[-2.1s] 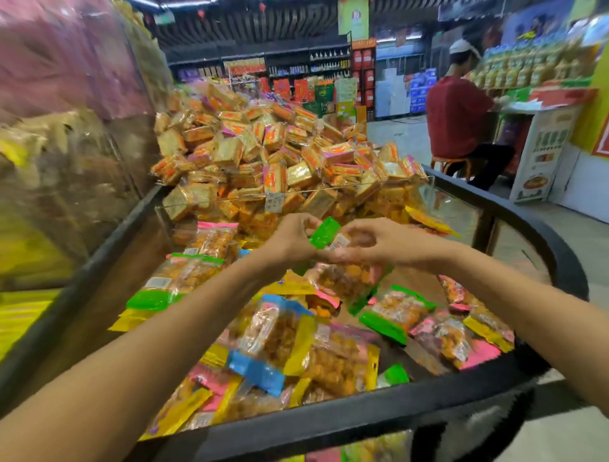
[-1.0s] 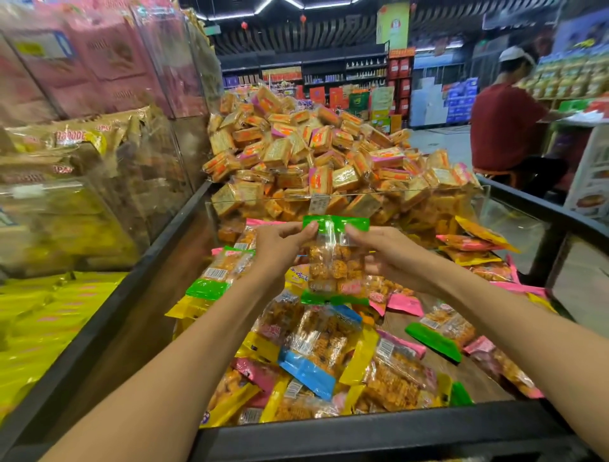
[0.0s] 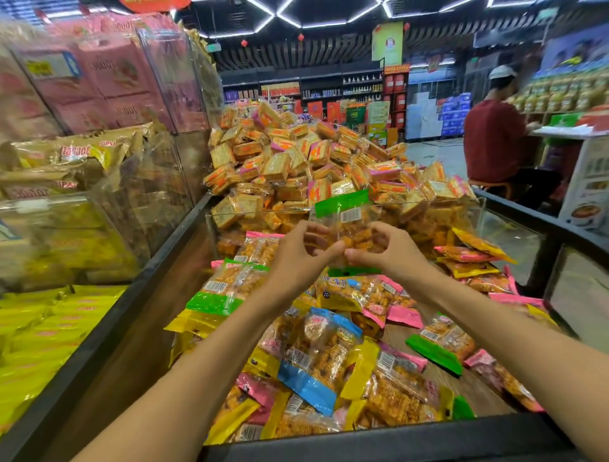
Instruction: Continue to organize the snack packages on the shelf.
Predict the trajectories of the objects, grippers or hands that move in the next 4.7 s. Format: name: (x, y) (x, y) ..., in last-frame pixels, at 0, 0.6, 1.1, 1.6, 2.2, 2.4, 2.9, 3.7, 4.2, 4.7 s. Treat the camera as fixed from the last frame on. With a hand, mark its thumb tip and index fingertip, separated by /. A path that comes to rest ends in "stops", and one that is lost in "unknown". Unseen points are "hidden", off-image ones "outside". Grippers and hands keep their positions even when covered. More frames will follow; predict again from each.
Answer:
green-edged snack packet: (346, 233) (335, 240) (352, 260) (413, 316) (411, 324) stops
pink-edged snack packet: (495, 371) (495, 371) (495, 371) (495, 371) (495, 371) (495, 371) (535, 400) (480, 344) (352, 283) (347, 292)
left hand: (343, 240)/(329, 227) (326, 241)/(333, 245) (349, 261)/(325, 239) (415, 313)/(400, 297) (495, 344)/(467, 338) (514, 361)/(474, 353) (548, 396)/(513, 382) (502, 344)/(458, 309) (365, 290)/(333, 257) (355, 294)/(331, 257)
right hand: (342, 253)/(349, 235) (343, 231)/(351, 217) (361, 253)/(364, 244) (505, 256)/(501, 249) (513, 259)/(500, 250) (516, 263)/(500, 254) (518, 263)/(502, 255) (511, 277)/(501, 268) (373, 254)/(377, 250) (326, 248)/(320, 261)

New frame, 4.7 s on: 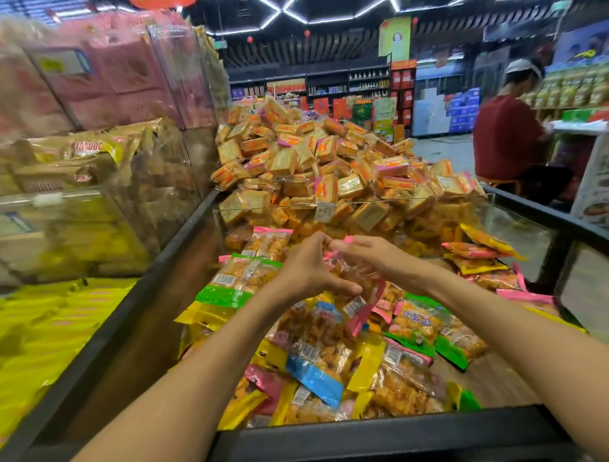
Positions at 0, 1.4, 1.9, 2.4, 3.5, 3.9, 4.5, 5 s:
pink-edged snack packet: (354, 286) (349, 268) (335, 251) (346, 236) (334, 231) (342, 247) (415, 295) (401, 310)
left hand: (363, 287)/(338, 251) (324, 227)/(330, 236) (309, 208)/(304, 217) (344, 277)/(335, 260) (338, 226)/(342, 230) (353, 240)/(314, 216) (423, 295)/(403, 266) (506, 309)/(482, 296)
right hand: (334, 242)/(327, 255) (346, 218)/(342, 250) (348, 289)/(339, 253) (347, 249)/(340, 236) (344, 215)/(350, 206) (347, 224)/(351, 223) (514, 246)/(513, 234) (536, 257)/(524, 239)

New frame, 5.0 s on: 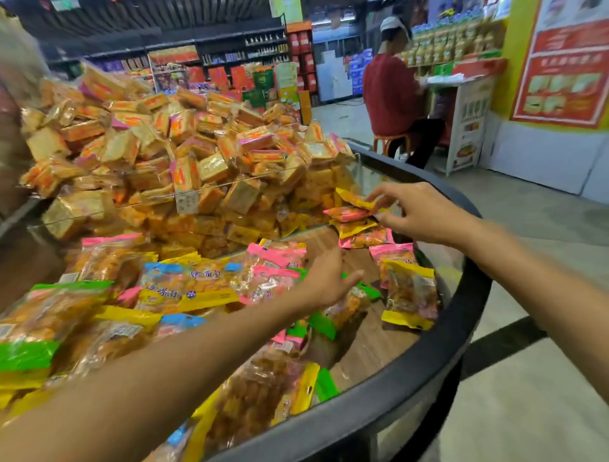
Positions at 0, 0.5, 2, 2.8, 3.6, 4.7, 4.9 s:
yellow-edged snack packet: (410, 295) (415, 289) (150, 254) (152, 275) (139, 235) (134, 238) (147, 239)
left hand: (361, 271)/(344, 261) (428, 303)/(408, 284) (181, 263)/(167, 235) (148, 225)/(166, 236) (173, 239)/(162, 231) (154, 223)/(164, 223) (160, 224)/(174, 225)
right hand: (374, 216)/(365, 199) (389, 222)/(377, 198) (214, 216)/(222, 234) (185, 209)/(199, 231) (184, 274)/(181, 246) (172, 220)/(185, 205) (164, 227)/(174, 222)

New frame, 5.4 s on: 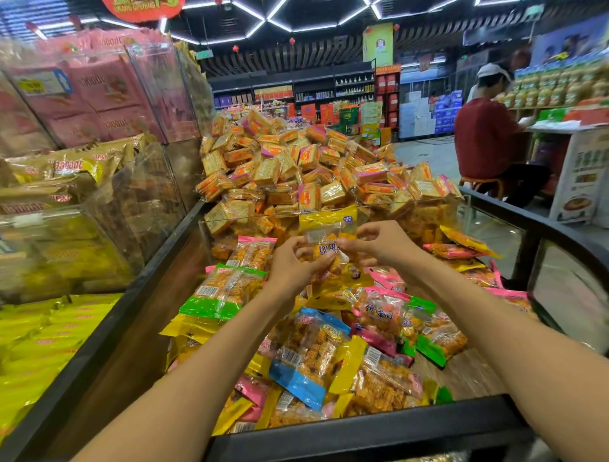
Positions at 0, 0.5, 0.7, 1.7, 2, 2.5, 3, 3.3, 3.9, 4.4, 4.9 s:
yellow-edged snack packet: (332, 250) (367, 289) (371, 297) stops
pink-edged snack packet: (511, 301) (511, 301) (511, 301) (542, 314) (522, 296) (341, 268) (324, 265) (328, 271) (324, 281) (298, 266) (312, 240)
left hand: (333, 252)/(319, 240) (370, 291)/(352, 261) (371, 293)/(356, 276) (520, 329)/(513, 309) (500, 309)/(486, 295) (337, 280)/(324, 262) (326, 274)/(310, 254) (334, 285)/(319, 262) (301, 235)/(313, 241) (269, 227)/(277, 235) (315, 271)/(311, 255)
right hand: (338, 241)/(349, 246) (451, 234)/(444, 229) (518, 254)/(514, 245) (558, 259)/(549, 270) (550, 260)/(548, 264) (372, 242)/(369, 243) (347, 218)/(351, 243) (340, 229)/(342, 247) (337, 228)/(328, 246) (322, 301)/(311, 258) (332, 268)/(321, 253)

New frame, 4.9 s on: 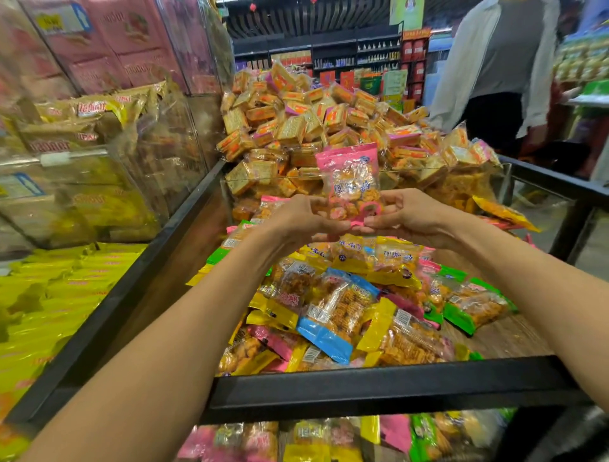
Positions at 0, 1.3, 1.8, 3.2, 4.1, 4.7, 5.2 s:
pink-edged snack packet: (352, 189) (344, 195) (356, 213) (382, 259) (385, 263) stops
yellow-edged snack packet: (504, 213) (504, 213) (504, 213) (504, 213) (507, 218) (518, 205) (416, 232)
left hand: (348, 227)/(342, 213) (338, 187)/(350, 191) (358, 210)/(330, 191) (377, 239)/(368, 240) (522, 203)/(499, 211) (527, 214)/(506, 183) (414, 244)/(404, 195)
right hand: (366, 227)/(353, 211) (356, 187)/(360, 188) (357, 199)/(363, 204) (599, 220)/(593, 215) (591, 239)/(580, 229) (596, 239)/(588, 233) (456, 202)/(456, 217)

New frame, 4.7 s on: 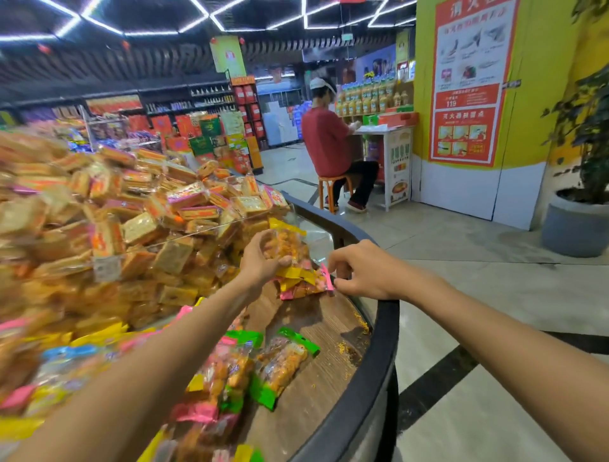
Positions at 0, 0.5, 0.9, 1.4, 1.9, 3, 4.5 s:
yellow-edged snack packet: (289, 250) (140, 345) (114, 335) (101, 362) (85, 357) (82, 301) (99, 329)
left hand: (293, 260)/(273, 232) (119, 374)/(103, 308) (68, 383)/(54, 312) (23, 328)/(44, 355) outside (26, 332)/(28, 323) (44, 354)/outside
right hand: (328, 279)/(327, 272) (186, 289)/(206, 297) (112, 283)/(124, 304) (71, 306)/(78, 321) (33, 329)/(56, 335) (60, 357)/(73, 309) (52, 334)/(108, 295)

